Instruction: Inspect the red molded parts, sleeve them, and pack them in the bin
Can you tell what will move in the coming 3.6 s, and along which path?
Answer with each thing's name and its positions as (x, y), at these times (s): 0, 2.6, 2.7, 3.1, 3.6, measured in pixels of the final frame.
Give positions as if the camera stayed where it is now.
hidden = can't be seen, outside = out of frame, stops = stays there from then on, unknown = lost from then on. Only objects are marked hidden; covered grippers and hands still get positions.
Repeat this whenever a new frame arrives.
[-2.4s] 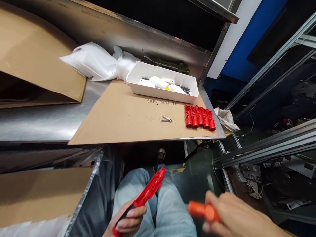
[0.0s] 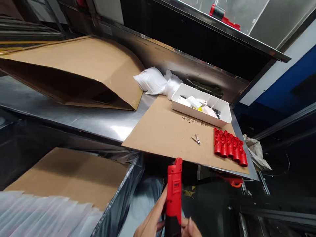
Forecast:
white foam sleeve: hidden (161, 122) (170, 127) (168, 129) (176, 145)

